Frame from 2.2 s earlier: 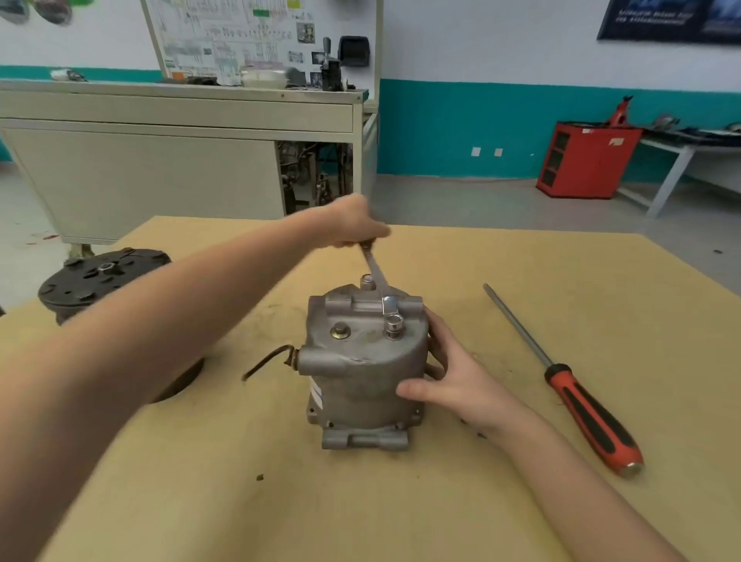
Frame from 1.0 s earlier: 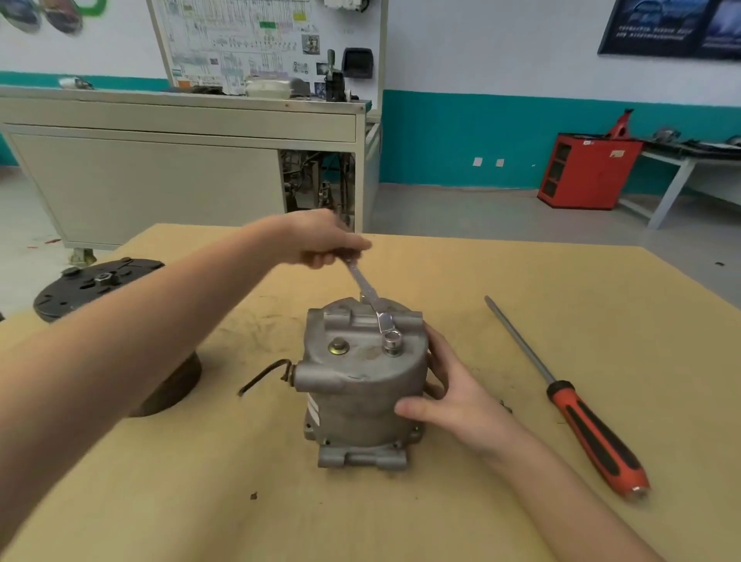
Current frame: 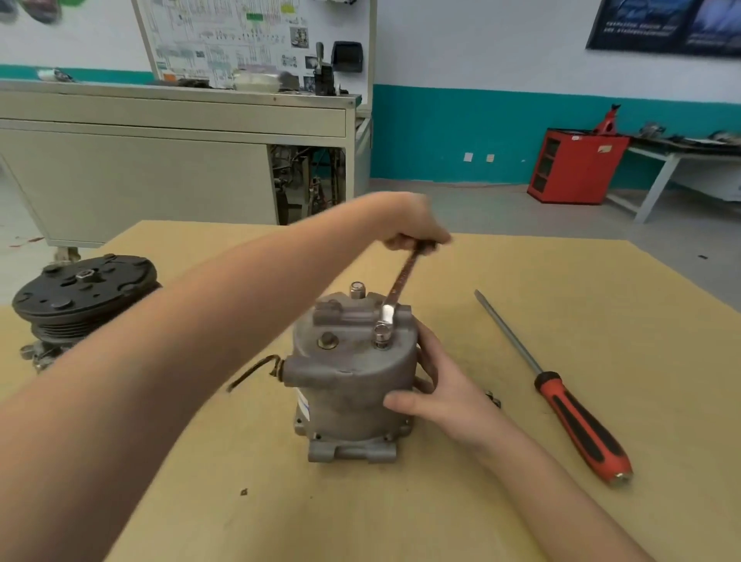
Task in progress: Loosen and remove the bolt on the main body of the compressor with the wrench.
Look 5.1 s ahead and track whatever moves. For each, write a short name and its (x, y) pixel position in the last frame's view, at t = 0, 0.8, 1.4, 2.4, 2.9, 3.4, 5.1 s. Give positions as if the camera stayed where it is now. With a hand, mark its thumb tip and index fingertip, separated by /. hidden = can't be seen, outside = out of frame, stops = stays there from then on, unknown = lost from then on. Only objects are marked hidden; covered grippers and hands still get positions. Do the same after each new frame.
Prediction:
silver offset ring wrench: (404, 276) (239, 276) (213, 298) (200, 354) (312, 304) (372, 277) (282, 409)
hex flange bolt: (381, 337) (381, 342) (470, 348) hidden hidden hidden hidden
hex flange bolt: (328, 340) (328, 340) (328, 340) (328, 340) (338, 339) (345, 338) (284, 354)
left hand: (484, 240)/(467, 254) (122, 210)/(112, 281) (105, 238)/(93, 303) (118, 295)/(85, 374) unknown
right hand: (373, 406)/(396, 312) (381, 340)/(391, 317) (463, 326)/(460, 325) (375, 375)/(403, 264) unknown

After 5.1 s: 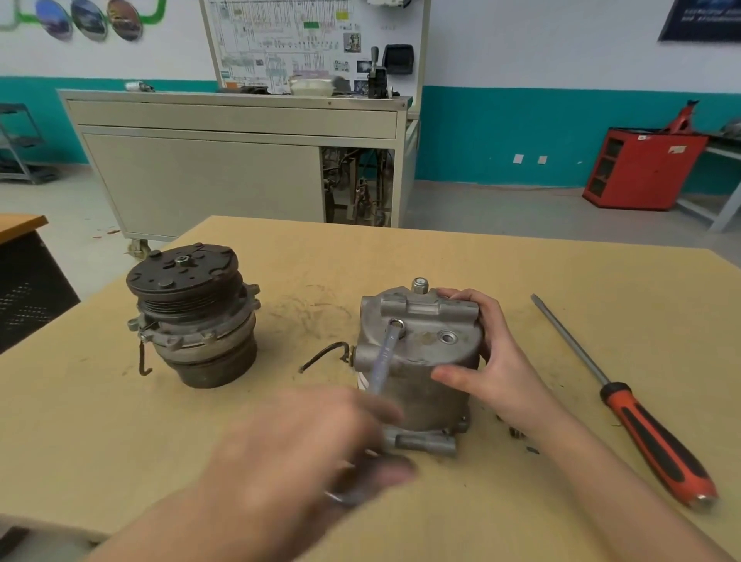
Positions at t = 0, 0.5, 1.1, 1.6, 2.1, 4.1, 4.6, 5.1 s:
silver offset ring wrench: (376, 382) (455, 285) (343, 286) (362, 283) (354, 288) (457, 273) (352, 286) (407, 282)
hex flange bolt: (396, 328) (395, 327) (414, 332) (414, 332) (428, 332) (424, 327) (430, 340) (427, 331)
left hand: (418, 445)/(387, 458) (525, 266)/(500, 273) (327, 273)/(327, 272) (315, 242)/(318, 248) (303, 247)/(295, 242) (502, 245)/(489, 244) (310, 251)/(316, 253) unknown
right hand: (425, 375)/(442, 293) (413, 377)/(441, 293) (429, 377)/(448, 299) (461, 376)/(473, 300) (458, 375)/(474, 301) (456, 378)/(475, 303) (458, 378)/(473, 304) (447, 367)/(471, 298)

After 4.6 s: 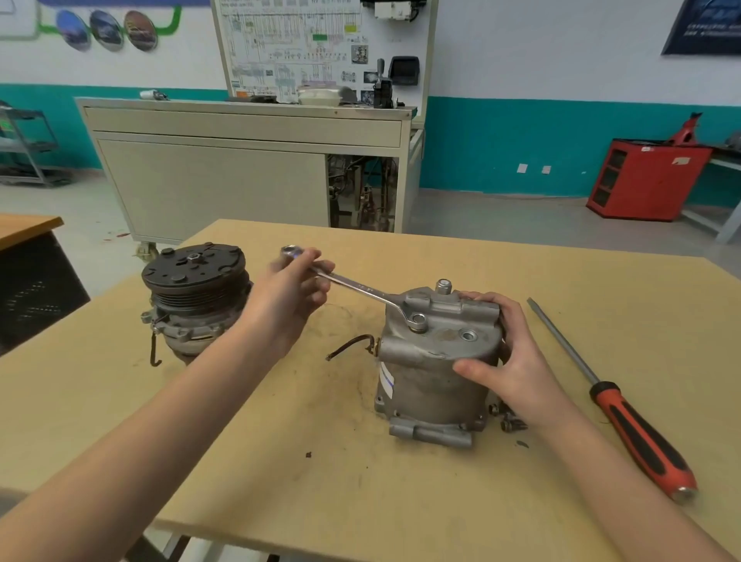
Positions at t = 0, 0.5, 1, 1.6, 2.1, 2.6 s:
silver offset ring wrench: (352, 284) (405, 281) (454, 279) (325, 299) (392, 282) (441, 270)

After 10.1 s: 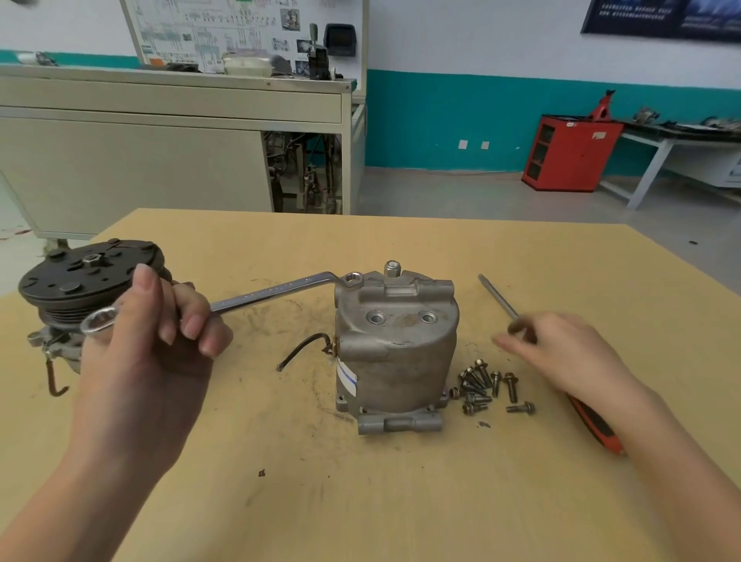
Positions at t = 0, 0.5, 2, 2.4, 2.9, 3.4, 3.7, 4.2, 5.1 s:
silver offset ring wrench: (235, 302) (159, 271) (250, 286) (309, 272) (302, 252) (268, 261) (281, 269) (293, 258) (367, 395)
gray metal compressor body: (395, 350) (380, 348) (380, 359) (379, 354) (386, 352) stops
left hand: (146, 270)/(160, 334) (73, 251)/(94, 299) (170, 200)/(191, 253) (275, 200)/(279, 210) (349, 226)/(359, 254) (294, 240)/(305, 261) (317, 254)/(309, 282) (331, 247)/(328, 276) (391, 314)/(374, 328)
right hand: (483, 330)/(504, 329) (353, 324)/(364, 256) (388, 373)/(352, 248) (385, 372)/(337, 260) (400, 281)/(372, 259) (401, 357)/(375, 264) (401, 357)/(373, 273) stops

